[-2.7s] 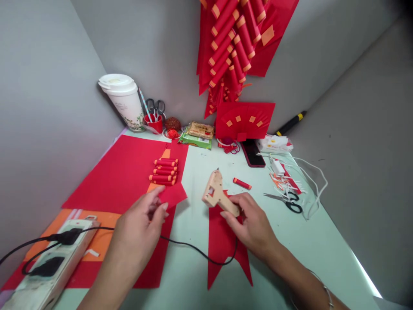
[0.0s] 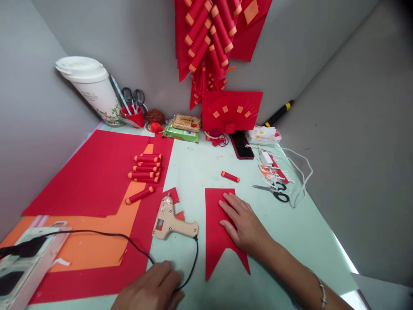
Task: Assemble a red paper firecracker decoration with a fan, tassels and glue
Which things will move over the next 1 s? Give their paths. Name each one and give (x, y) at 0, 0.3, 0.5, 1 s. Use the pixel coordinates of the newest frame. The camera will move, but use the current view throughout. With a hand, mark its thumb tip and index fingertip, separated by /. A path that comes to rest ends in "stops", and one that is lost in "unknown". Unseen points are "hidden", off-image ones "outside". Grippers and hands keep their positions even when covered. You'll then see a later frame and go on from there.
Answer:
right hand: (226, 219)/(219, 203) (224, 218)/(218, 203) (219, 201)/(214, 196) (205, 184)/(204, 186)

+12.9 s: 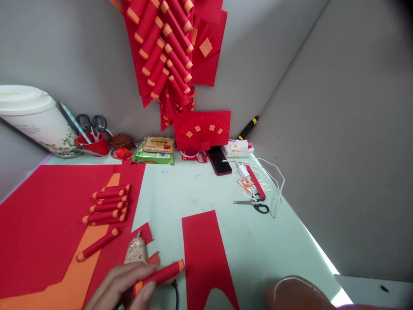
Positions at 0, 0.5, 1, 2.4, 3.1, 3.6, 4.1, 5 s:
red paper firecracker tube: hidden hidden (140, 262) (147, 269) (178, 256) (185, 274) (189, 271) (190, 202)

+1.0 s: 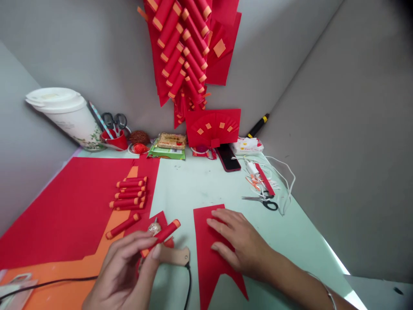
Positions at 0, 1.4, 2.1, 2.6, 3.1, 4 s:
red paper firecracker tube: (161, 238) (169, 242) (194, 236) (200, 250) (203, 249) (201, 193)
left hand: (154, 249)/(151, 245) (165, 247)/(163, 244) (194, 238)/(189, 236) (202, 261)/(202, 254) (206, 262)/(206, 252) (44, 286)/(29, 288)
right hand: (215, 241)/(206, 221) (209, 247)/(198, 227) (204, 228)/(203, 224) (214, 239)/(212, 234) (212, 244)/(209, 237) (201, 188)/(201, 189)

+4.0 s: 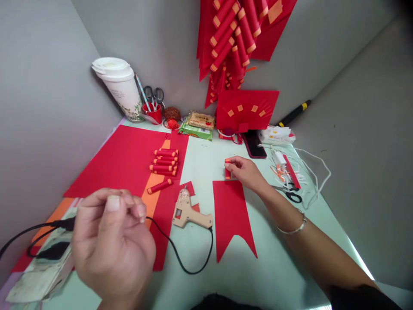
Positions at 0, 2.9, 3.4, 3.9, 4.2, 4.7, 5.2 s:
red paper firecracker tube: (228, 169) hidden hidden (218, 169) stops
long translucent glue stick: hidden (75, 216) (86, 158) (69, 75) (272, 202) (234, 245) (231, 249)
right hand: (226, 165)/(225, 166) (84, 133)/(92, 129) (87, 113)/(96, 114) outside (217, 118)/(222, 116) (217, 220)/(212, 213) (227, 271)/(212, 250)

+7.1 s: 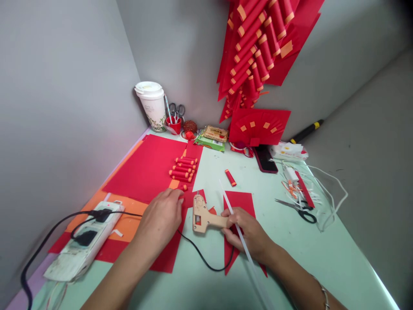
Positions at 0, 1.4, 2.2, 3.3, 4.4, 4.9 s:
beige hot glue gun: (206, 218) (221, 207) (203, 212) (204, 214) (209, 219) (209, 218)
long translucent glue stick: (243, 241) (270, 265) (276, 244) (263, 248) stops
left hand: (180, 197)/(184, 198) (223, 227)/(221, 215) (203, 226)/(197, 231) (208, 231)/(196, 232) (212, 239)/(205, 244) (210, 240)/(204, 243)
right hand: (226, 228)/(229, 232) (226, 238)/(234, 230) (262, 238)/(263, 237) (253, 240)/(251, 240) (247, 235)/(247, 239) (245, 232)/(246, 238)

